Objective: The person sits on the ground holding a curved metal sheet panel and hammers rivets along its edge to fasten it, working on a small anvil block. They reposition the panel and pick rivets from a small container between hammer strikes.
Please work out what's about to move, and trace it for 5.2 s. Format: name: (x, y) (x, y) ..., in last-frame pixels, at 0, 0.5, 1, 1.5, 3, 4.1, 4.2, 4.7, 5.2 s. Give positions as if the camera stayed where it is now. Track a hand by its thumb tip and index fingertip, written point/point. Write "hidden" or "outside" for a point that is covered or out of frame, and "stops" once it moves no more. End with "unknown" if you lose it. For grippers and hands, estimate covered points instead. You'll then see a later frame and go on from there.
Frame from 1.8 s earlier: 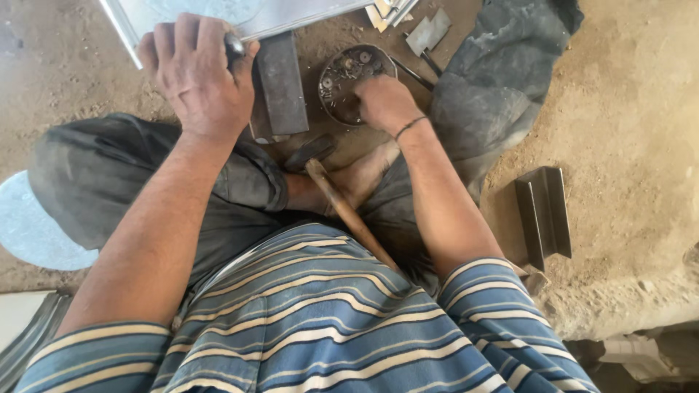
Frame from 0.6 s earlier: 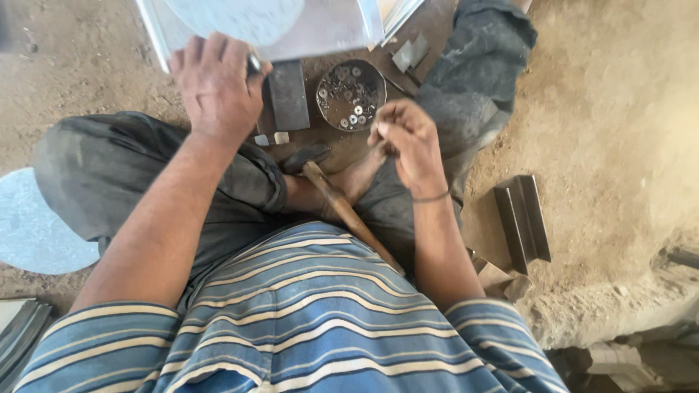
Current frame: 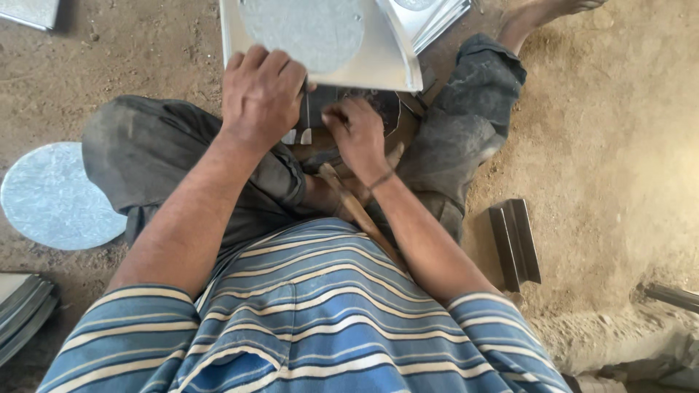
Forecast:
quarter-circle metal panel with round patch: (311, 31) (334, 27) (323, 41) (327, 42) (313, 5) (310, 15) (311, 13) (308, 9) (303, 1)
wooden-handled hammer: (349, 201) (349, 201) (349, 201) (352, 193) (356, 114) (638, 172) (648, 198) (554, 95) (374, 146)
short dark steel punch: (303, 84) (318, 62) (315, 113) (276, 56) hidden (319, 52) (320, 54) (318, 42) (313, 58)
small metal rivet: (361, 128) (328, 91) hidden hidden hidden hidden hidden hidden hidden
left hand: (306, 82)/(296, 81) (322, 69)/(308, 58) (314, 105)/(312, 101) (304, 60)/(289, 50) (312, 21)/outside (333, 69)/(327, 52) (333, 68)/(325, 53) (331, 60)/(331, 41) (324, 68)/(320, 49)
right hand: (324, 114)/(326, 107) (344, 93)/(346, 78) (367, 91)/(363, 95) (348, 209)/(367, 198) (349, 148)/(355, 163) (657, 196)/(598, 172) outside/(697, 217) (554, 130)/(513, 135) (365, 173)/(370, 182)

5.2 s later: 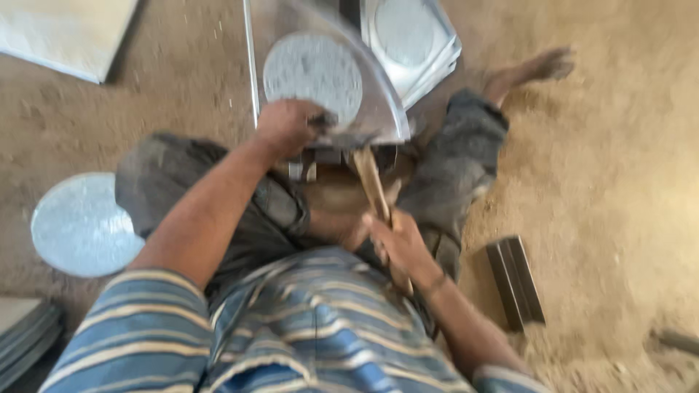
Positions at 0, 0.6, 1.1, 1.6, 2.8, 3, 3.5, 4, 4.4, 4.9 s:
wooden-handled hammer: (375, 194) (429, 149) (358, 163) (370, 176) (373, 159) (544, 131) (504, 133) (505, 144) (477, 119) (398, 164)
short dark steel punch: (322, 119) (294, 137) (296, 136) (296, 137) (299, 139) stops
left hand: (332, 127)/(329, 112) (304, 136)/(295, 132) (300, 138)/(294, 132) (300, 138)/(294, 132) (300, 138)/(298, 130) (297, 145)/(297, 132) (301, 141)/(299, 134) (300, 139)/(303, 132) (305, 134)/(299, 130) (301, 140)/(303, 131)
right hand: (366, 217)/(372, 227) (426, 190)/(411, 208) (357, 183)/(357, 199) (368, 176)/(367, 191) (365, 179)/(360, 198) (496, 171)/(453, 169) (436, 187)/(418, 187) (440, 185)/(428, 172) (436, 174)/(418, 176) (374, 182)/(373, 183)

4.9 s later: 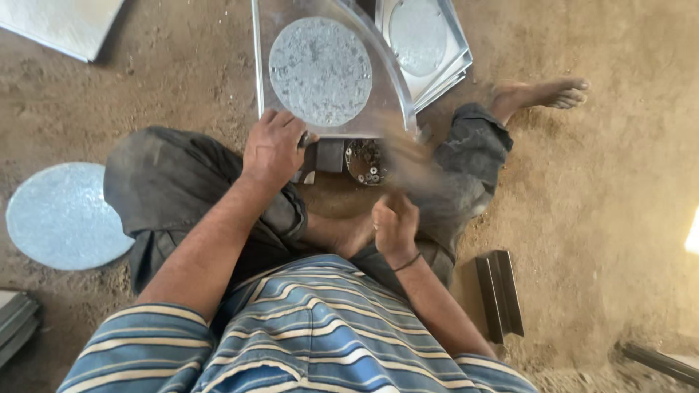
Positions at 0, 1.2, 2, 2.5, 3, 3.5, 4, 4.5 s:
quarter-circle metal panel with round patch: (324, 70) (324, 67) (323, 64) (323, 67) (323, 66) (323, 67) (322, 65) (326, 20)
wooden-handled hammer: (402, 180) (364, 168) (371, 149) (373, 156) (360, 162) (358, 170) (476, 190) (405, 122)
short dark steel punch: (304, 139) (306, 137) (303, 136) (304, 136) (302, 137) (302, 135) (305, 139) (313, 85)
left hand: (303, 144)/(306, 135) (309, 137)/(303, 131) (307, 136)/(302, 129) (305, 139)/(301, 130) (313, 135)/(300, 130) (311, 135)/(298, 130) (303, 142)/(306, 132) (316, 90)/(315, 84)
right hand: (376, 198)/(374, 196) (379, 187)/(375, 205) (372, 182)/(368, 195) (373, 185)/(371, 191) (363, 195)/(360, 209) (359, 190)/(355, 200) (452, 181)/(448, 186) (371, 99)/(380, 103)

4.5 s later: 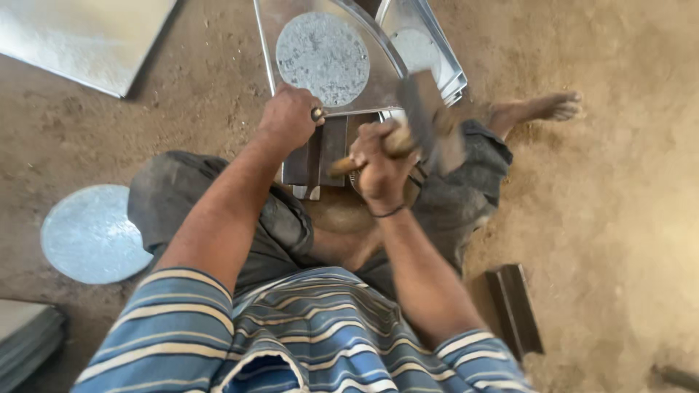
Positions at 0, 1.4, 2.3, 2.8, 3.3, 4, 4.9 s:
quarter-circle metal panel with round patch: (327, 57) (323, 89) (325, 90) (324, 93) (324, 93) (319, 104) (306, 100)
wooden-handled hammer: (395, 142) (573, 239) (474, 164) (420, 163) (364, 172) (350, 251) (358, 261)
short dark steel punch: (317, 114) (331, 122) (327, 114) (315, 93) (306, 89) (332, 117) (332, 126)
left hand: (320, 118)/(319, 112) (335, 134)/(336, 117) (334, 128)/(333, 112) (328, 102)/(327, 91) (316, 89)/(315, 80) (337, 127)/(326, 113) (342, 133)/(329, 125)
right hand: (363, 123)/(371, 126) (544, 240)/(509, 218) (469, 195)/(443, 199) (402, 205)/(392, 211) (364, 195)/(366, 200) (356, 280)/(366, 269) (369, 173)/(374, 167)

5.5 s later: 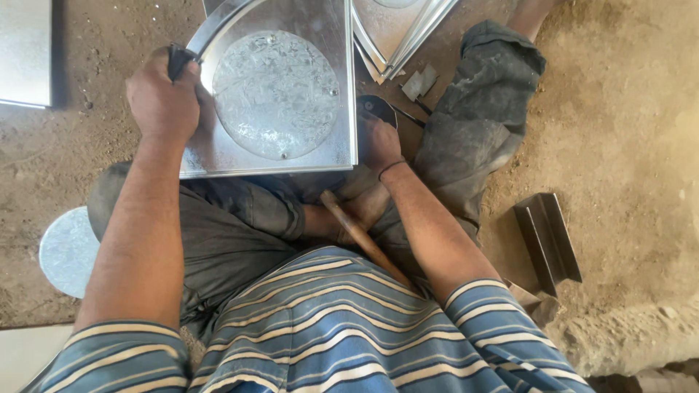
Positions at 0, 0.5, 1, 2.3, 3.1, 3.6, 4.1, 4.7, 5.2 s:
quarter-circle metal panel with round patch: (275, 94) (248, 52) (267, 76) (264, 63) (267, 67) (267, 72) (264, 65) (270, 85) (268, 75)
wooden-handled hammer: (357, 233) (357, 233) (357, 233) (357, 233) (357, 233) (357, 233) (346, 218) (339, 167) (334, 156)
short dark steel punch: (179, 62) (150, 75) (170, 101) (240, 121) (262, 128) (261, 142) (262, 143) stops
left hand: (193, 64)/(180, 51) (171, 68)/(168, 74) (188, 89)/(190, 94) (229, 114)/(242, 105) (245, 118)/(258, 108) (245, 137)/(259, 117) (247, 132)/(258, 115) (248, 135)/(258, 121) (250, 137)/(260, 124)
right hand: (357, 127)/(356, 117) (356, 121)/(355, 115) (349, 126)/(348, 110) (323, 208)/(324, 200) (350, 156)/(341, 142) (336, 154)/(332, 148) (348, 234)/(365, 221) (345, 194)/(341, 190) (345, 187)/(348, 198)

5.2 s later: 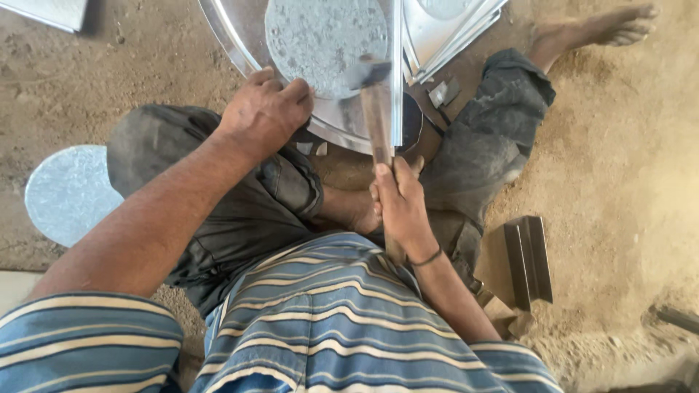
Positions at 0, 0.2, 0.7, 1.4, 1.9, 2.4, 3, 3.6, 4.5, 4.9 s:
quarter-circle metal panel with round patch: (325, 52) (326, 54) (325, 44) (324, 38) stops
wooden-handled hammer: (379, 140) (374, 147) (410, 163) outside outside (402, 185) (485, 159) (472, 132) (366, 158) (459, 218)
short dark steel punch: (306, 121) (306, 122) (286, 102) (339, 79) (331, 65) (329, 63) hidden hidden hidden hidden
left hand: (292, 109)/(304, 99) (291, 109)/(303, 99) (295, 105)/(289, 97) (348, 95)/(349, 72) (348, 80)/(349, 61) (348, 79)/(342, 53) (312, 68)/(287, 54) (310, 66)/(283, 53) (308, 70)/(281, 57) (305, 73)/(290, 64)
right hand: (378, 173)/(377, 186) (374, 174)/(377, 181) (393, 193)/(395, 194) outside/(690, 258) outside/(651, 254) (399, 211)/(398, 220) (453, 181)/(437, 199) (452, 164)/(432, 179) (364, 169)/(366, 186) (392, 204)/(393, 204)

